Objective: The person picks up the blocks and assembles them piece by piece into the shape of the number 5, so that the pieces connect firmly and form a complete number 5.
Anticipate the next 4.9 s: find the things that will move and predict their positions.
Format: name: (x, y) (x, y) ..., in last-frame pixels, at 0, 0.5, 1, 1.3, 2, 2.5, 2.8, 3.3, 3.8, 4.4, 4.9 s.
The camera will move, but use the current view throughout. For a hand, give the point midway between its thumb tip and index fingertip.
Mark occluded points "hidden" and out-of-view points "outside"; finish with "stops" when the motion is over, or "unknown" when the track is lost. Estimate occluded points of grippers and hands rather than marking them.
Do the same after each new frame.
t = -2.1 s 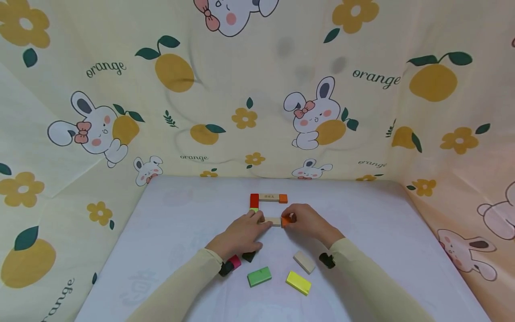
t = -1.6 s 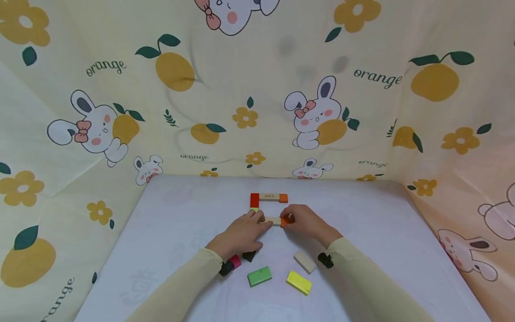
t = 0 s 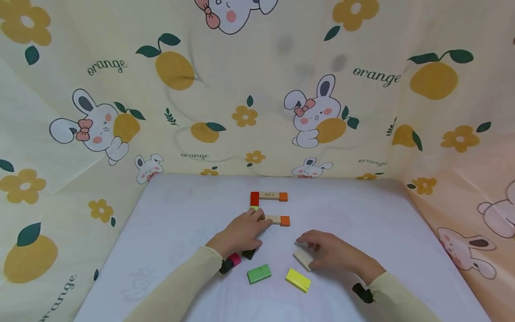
plain wooden rectangular block: (303, 259) (304, 258) (302, 254) (297, 243) (288, 235) stops
right hand: (306, 254) (305, 261) (303, 253) (299, 242) (291, 237) (290, 238) (290, 238) (290, 224) stops

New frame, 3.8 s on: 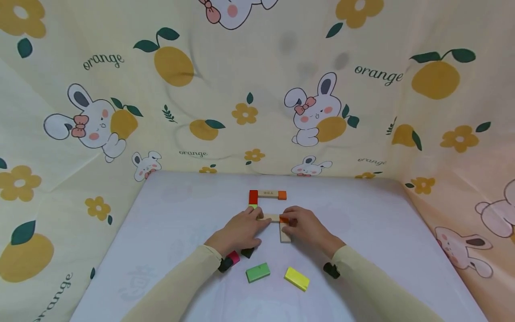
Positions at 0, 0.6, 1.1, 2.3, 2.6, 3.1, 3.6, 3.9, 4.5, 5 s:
yellow rectangular block: (297, 278) (297, 278) (297, 278) (298, 279) (296, 279) (292, 266) (284, 252) (281, 248) stops
left hand: (271, 231) (273, 228) (274, 225) (303, 279) (301, 280) (297, 268) (289, 256) (287, 252) stops

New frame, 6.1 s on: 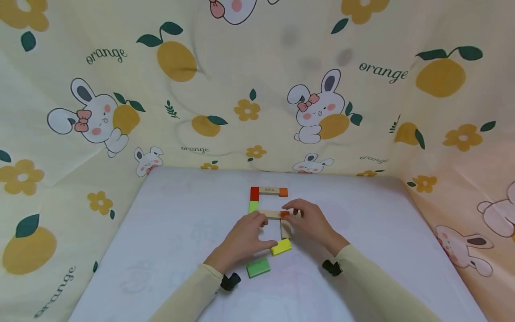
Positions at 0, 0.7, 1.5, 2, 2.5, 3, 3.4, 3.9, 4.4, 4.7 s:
green rectangular block: (258, 267) (258, 266) (262, 260) (267, 256) (259, 252) (260, 250) stops
left hand: (276, 235) (268, 266) (272, 262) (275, 257) (268, 253) (269, 251) (270, 250) (271, 248) (255, 239) (254, 244)
right hand: (288, 215) (294, 253) (294, 254) (294, 254) (294, 253) (294, 253) (294, 253) (292, 250) (291, 250) (278, 259)

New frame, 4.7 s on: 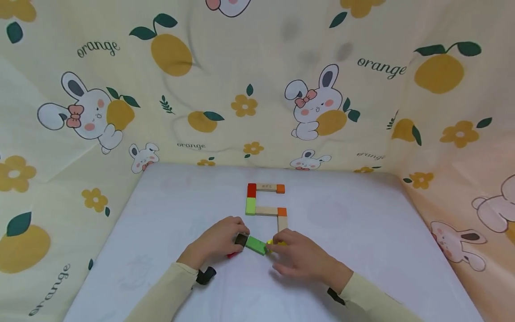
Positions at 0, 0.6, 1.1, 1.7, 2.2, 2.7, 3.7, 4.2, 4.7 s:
small pink square block: (231, 254) (231, 254) (231, 254) (231, 254) (231, 254) (231, 254) (230, 249) (231, 226) (239, 222)
left hand: (251, 241) (250, 241) (250, 240) (252, 239) (252, 238) (252, 237) (238, 250) (240, 228) (247, 223)

